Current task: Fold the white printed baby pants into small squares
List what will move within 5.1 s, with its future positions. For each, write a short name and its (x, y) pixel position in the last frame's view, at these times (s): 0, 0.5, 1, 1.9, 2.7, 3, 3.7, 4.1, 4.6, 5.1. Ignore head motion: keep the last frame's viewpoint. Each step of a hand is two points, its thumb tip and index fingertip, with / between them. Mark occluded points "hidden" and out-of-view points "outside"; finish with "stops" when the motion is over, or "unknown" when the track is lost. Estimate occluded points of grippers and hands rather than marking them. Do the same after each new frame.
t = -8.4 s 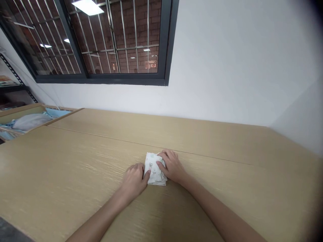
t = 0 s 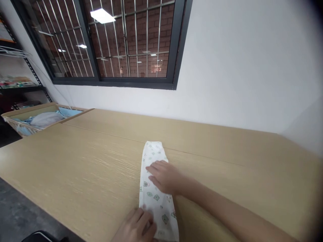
white printed baby pants: (156, 192) (157, 181) (161, 185) (158, 168) (158, 171) (159, 170) (158, 160) (157, 156) stops
left hand: (160, 235)/(155, 227) (151, 217)/(156, 222) unknown
right hand: (151, 171)/(146, 166) (167, 226)/(156, 218) (177, 211)/(172, 214) (154, 168)/(148, 158) (153, 164)/(147, 153) (161, 162)/(156, 161) (167, 163)/(164, 163) (165, 152)/(166, 153) (155, 161)/(152, 151) (158, 164)/(159, 151)

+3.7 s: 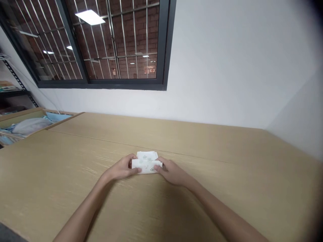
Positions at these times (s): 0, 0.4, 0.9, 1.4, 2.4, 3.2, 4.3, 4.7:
white printed baby pants: (147, 163) (147, 160) (147, 158) (147, 160) (150, 157) (150, 164) (151, 166) (151, 167)
left hand: (140, 167)/(139, 163) (137, 159)/(136, 152) (151, 173)/(152, 157) (150, 172)/(143, 157) (139, 160)/(143, 158) (159, 196)/(164, 184) (148, 168)/(147, 173) (142, 167)/(140, 171)
right hand: (156, 166)/(153, 166) (155, 154)/(156, 155) (144, 165)/(141, 155) (148, 167)/(149, 154) (156, 157)/(154, 156) (144, 174)/(135, 168) (163, 148)/(158, 148) (155, 159)/(153, 154)

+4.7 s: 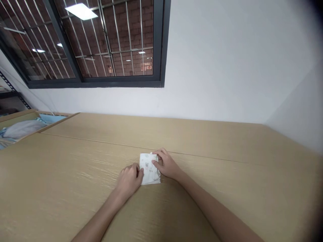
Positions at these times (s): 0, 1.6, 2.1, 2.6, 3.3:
white printed baby pants: (150, 169) hidden hidden outside (145, 203)

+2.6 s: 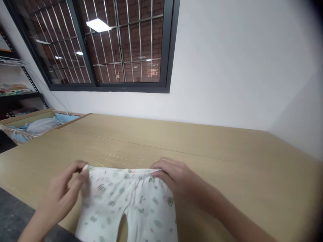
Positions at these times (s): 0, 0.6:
white printed baby pants: (129, 205) (150, 191)
left hand: (85, 170)/(86, 173) (133, 151)/(133, 155)
right hand: (155, 171)/(148, 174) (168, 152)/(166, 158)

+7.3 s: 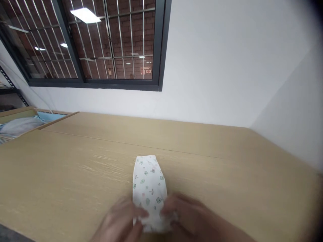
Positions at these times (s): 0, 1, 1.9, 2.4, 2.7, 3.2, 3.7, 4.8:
white printed baby pants: (149, 193) (149, 181) (149, 179) (148, 171) (148, 166) (148, 163) stops
left hand: (137, 210)/(145, 204) (158, 227)/(158, 209) (137, 203)/(143, 199) (140, 187)/(141, 181) (137, 166)/(137, 157) (139, 162)/(140, 154) (150, 178)/(153, 160) (145, 174)/(145, 158)
right hand: (174, 210)/(163, 204) (136, 223)/(122, 208) (153, 178)/(149, 169) (161, 177)/(159, 181) (157, 159)/(158, 165) (155, 155)/(155, 148) (144, 171)/(141, 158) (148, 172)/(150, 156)

